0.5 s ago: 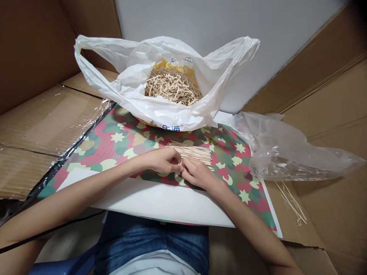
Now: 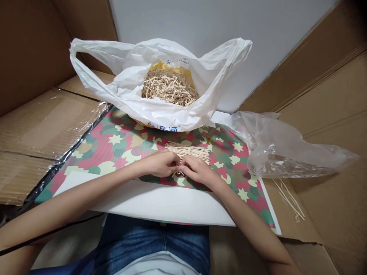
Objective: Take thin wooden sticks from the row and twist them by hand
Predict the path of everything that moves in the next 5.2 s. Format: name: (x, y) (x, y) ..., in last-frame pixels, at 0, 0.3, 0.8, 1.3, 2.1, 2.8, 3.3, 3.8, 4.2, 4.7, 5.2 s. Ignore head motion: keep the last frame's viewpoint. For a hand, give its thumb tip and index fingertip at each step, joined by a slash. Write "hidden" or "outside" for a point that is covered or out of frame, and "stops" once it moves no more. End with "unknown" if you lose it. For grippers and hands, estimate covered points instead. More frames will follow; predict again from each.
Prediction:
thin pale wooden stick: (179, 168) (182, 166) (182, 166) (186, 162) (183, 160) (185, 156) (183, 160) (185, 160) stops
left hand: (182, 168)/(176, 172) (183, 164)/(178, 168) (184, 162)/(178, 167) (184, 158)/(181, 158) (187, 156)/(183, 161) (184, 156)/(181, 163) (183, 168)/(183, 166) (188, 165)/(183, 171) (188, 159)/(186, 150) (190, 156)/(184, 159) (189, 152)/(183, 155)
right hand: (182, 166)/(184, 171) (185, 162)/(187, 167) (183, 162)/(185, 166) (187, 158)/(189, 162) (188, 159)/(191, 162) (188, 159)/(186, 151) (186, 161)/(186, 161) (186, 162)/(189, 166) (186, 163)/(190, 165) (189, 159)/(191, 165) (189, 159)/(192, 165)

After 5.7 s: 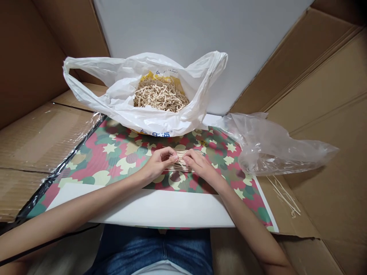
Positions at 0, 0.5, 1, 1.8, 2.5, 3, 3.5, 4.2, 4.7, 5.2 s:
thin pale wooden stick: (180, 159) (179, 161) (181, 166) (180, 174) (179, 176) (180, 167) (183, 162) hidden hidden hidden
left hand: (181, 158)/(176, 160) (183, 159)/(177, 161) (180, 159)/(176, 166) (180, 175)/(167, 186) (177, 170)/(164, 182) (177, 168)/(174, 175) (178, 163)/(173, 170) (162, 141)/(162, 146) (169, 155)/(169, 155) (172, 152)/(173, 156)
right hand: (184, 158)/(185, 164) (181, 163)/(181, 172) (184, 168)/(189, 176) (181, 180)/(192, 189) (183, 177)/(193, 184) (186, 167)/(190, 178) (196, 155)/(187, 160) (204, 147)/(198, 143) (190, 154)/(191, 157) (197, 150)/(196, 155)

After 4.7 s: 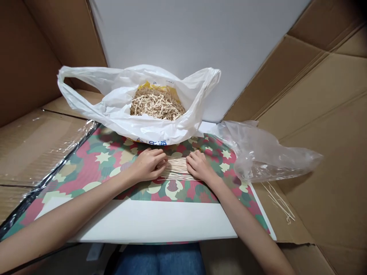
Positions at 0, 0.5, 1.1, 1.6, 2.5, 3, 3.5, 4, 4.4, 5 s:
thin pale wooden stick: hidden (182, 159) (174, 167) (171, 171) (169, 178) (175, 178) (176, 176) (170, 164) stops
left hand: (166, 164)/(166, 163) (170, 160)/(171, 165) (169, 167)/(175, 162) (169, 167)/(174, 168) (171, 164)/(172, 166) (173, 168)/(177, 168) (174, 171)/(176, 171) (167, 159)/(166, 159) stops
right hand: (187, 162)/(187, 164) (195, 158)/(193, 163) (181, 172)/(182, 177) (176, 180)/(177, 184) (169, 175)/(168, 176) (174, 175)/(177, 177) (173, 176)/(175, 177) (176, 172)/(174, 178) (176, 177)/(176, 183) (176, 179)/(178, 184)

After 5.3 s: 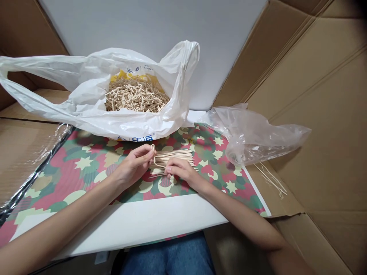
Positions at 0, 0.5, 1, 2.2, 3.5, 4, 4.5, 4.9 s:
thin pale wooden stick: (156, 162) (159, 160) (165, 164) (162, 171) (165, 173) (168, 173) (166, 169) (166, 167)
left hand: (155, 153)/(154, 155) (156, 151)/(154, 153) (165, 164)/(165, 166) (164, 173)/(163, 177) (166, 176)/(163, 178) (162, 172)/(164, 167) (162, 171)/(162, 172) (165, 169)/(162, 169)
right hand: (167, 168)/(168, 174) (163, 167)/(163, 174) (169, 161)/(171, 167) (165, 173)/(169, 175) (167, 172)/(170, 176) (169, 171)/(171, 175) (169, 165)/(170, 171) (165, 173)/(165, 170)

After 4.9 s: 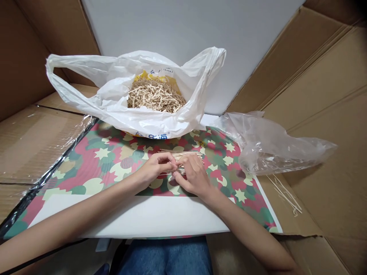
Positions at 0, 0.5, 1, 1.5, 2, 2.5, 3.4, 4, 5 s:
thin pale wooden stick: (178, 166) (176, 166) (177, 175) (178, 174) (178, 172) (180, 163) hidden hidden hidden
left hand: (178, 168)/(174, 167) (175, 164)/(173, 167) (177, 170)/(172, 176) (179, 166)/(167, 176) (176, 163)/(166, 173) (173, 159)/(171, 162) (157, 131)/(158, 136) (169, 163)/(165, 163) (168, 151)/(174, 169)
right hand: (177, 172)/(176, 169) (179, 168)/(179, 169) (179, 174)/(181, 179) (182, 173)/(186, 179) (185, 170)/(189, 177) (191, 161)/(190, 159) (193, 151)/(189, 151) (183, 169)/(182, 170) (187, 164)/(187, 166)

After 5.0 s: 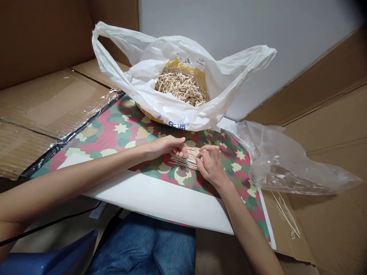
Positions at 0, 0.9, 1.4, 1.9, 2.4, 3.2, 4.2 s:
left hand: (187, 140)/(187, 159) (189, 158)/(190, 157) (192, 153)/(191, 155) (192, 152)/(192, 154) (191, 154)/(192, 153) (195, 158)/(194, 156) (189, 144)/(186, 142)
right hand: (199, 158)/(198, 160) (196, 160)/(195, 162) (195, 156)/(193, 161) (191, 159)/(189, 161) (192, 158)/(193, 161) stops

